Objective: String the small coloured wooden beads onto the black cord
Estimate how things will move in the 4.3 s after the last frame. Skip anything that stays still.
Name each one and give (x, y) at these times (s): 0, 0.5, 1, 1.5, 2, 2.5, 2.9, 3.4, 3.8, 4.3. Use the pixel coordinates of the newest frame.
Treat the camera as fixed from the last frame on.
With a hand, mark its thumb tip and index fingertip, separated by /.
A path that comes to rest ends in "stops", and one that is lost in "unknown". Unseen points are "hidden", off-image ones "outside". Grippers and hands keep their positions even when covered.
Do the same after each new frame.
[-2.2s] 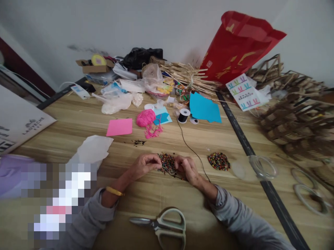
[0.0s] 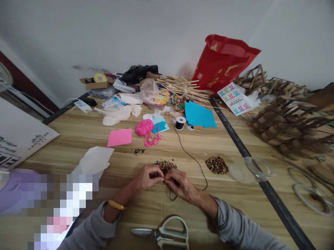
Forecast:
left hand: (164, 179)/(164, 179) (165, 178)/(164, 180) (165, 179)/(164, 181) (164, 177)/(163, 180) (160, 171)/(159, 173) (165, 185)/(163, 184) (173, 192)/(171, 190) (170, 186)/(168, 186) (167, 181)/(165, 183) (162, 172)/(160, 174)
right hand: (166, 181)/(166, 183) (168, 180)/(167, 182) (167, 181)/(166, 181) (168, 179)/(166, 181) (171, 175)/(170, 177) (168, 176)/(170, 176) (167, 178)/(171, 180) (165, 189)/(168, 181) (167, 187)/(166, 179) (167, 190)/(167, 193)

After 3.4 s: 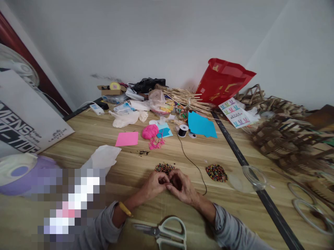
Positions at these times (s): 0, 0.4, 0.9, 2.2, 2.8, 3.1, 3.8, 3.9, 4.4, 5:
left hand: (171, 186)/(169, 186) (168, 181)/(167, 183) (165, 172)/(163, 174) (166, 187)/(167, 188) (167, 184)/(166, 186) (168, 188)/(169, 188) (167, 186)/(165, 188) (166, 188)/(163, 189) (164, 191)/(162, 191) (166, 186)/(164, 186)
right hand: (167, 187)/(170, 180) (169, 186)/(168, 178) (169, 190)/(168, 193) (176, 184)/(177, 179) (183, 186)/(182, 182) (181, 183)/(179, 181) (178, 183)/(176, 183) (177, 185)/(175, 184) (175, 184)/(176, 183) (165, 193)/(166, 189)

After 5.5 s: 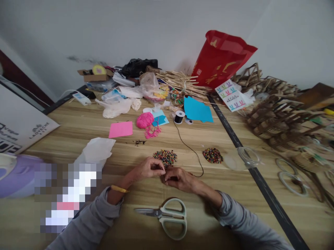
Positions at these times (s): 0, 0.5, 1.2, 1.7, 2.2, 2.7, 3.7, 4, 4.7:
left hand: (165, 174)/(164, 175) (164, 178)/(163, 179) (166, 169)/(166, 171) (172, 149)/(173, 150) (172, 150)/(172, 151) (173, 149)/(174, 151) (173, 157)/(173, 157) (165, 160)/(163, 159) (163, 174)/(164, 174)
right hand: (165, 183)/(166, 187) (178, 185)/(176, 186) (167, 171)/(169, 171) (171, 191)/(172, 191) (170, 196)/(170, 197) (172, 199)/(170, 200) (173, 185)/(172, 185) (171, 163)/(171, 165) (170, 174)/(168, 176)

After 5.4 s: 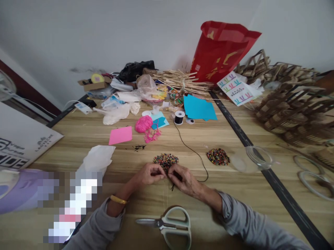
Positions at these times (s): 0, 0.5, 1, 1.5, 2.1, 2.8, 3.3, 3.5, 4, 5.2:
right hand: (170, 175)/(170, 178) (170, 175)/(170, 178) (170, 176)/(171, 179) (170, 177)/(170, 180) (170, 178)/(170, 180) (170, 177)/(170, 180) (168, 178)/(170, 180) (168, 179)/(171, 181) (167, 184)/(169, 181) (167, 185)/(168, 183)

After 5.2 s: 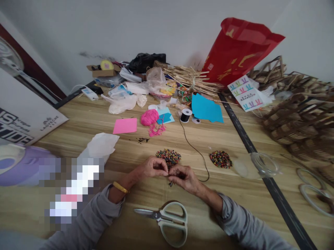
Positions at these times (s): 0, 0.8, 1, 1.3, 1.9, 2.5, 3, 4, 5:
left hand: (169, 177)/(166, 175) (167, 174)/(164, 175) (166, 173)/(163, 173) (166, 175)/(165, 175) (166, 171)/(166, 171) (165, 166)/(163, 167) (163, 165)/(163, 166) (160, 165)/(162, 166) (163, 163)/(162, 163)
right hand: (169, 179)/(169, 178) (171, 184)/(168, 183) (175, 186)/(175, 189) (175, 182)/(179, 176) (167, 172)/(168, 173) (171, 169)/(170, 172) (172, 165)/(173, 168) stops

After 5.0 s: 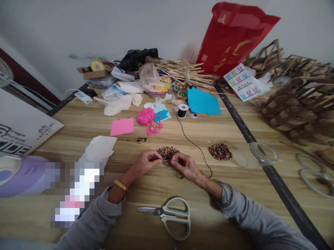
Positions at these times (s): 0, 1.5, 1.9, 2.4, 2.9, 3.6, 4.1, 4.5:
left hand: (162, 161)/(162, 161) (165, 172)/(165, 169) stops
right hand: (171, 162)/(172, 164) (171, 171)/(171, 173) stops

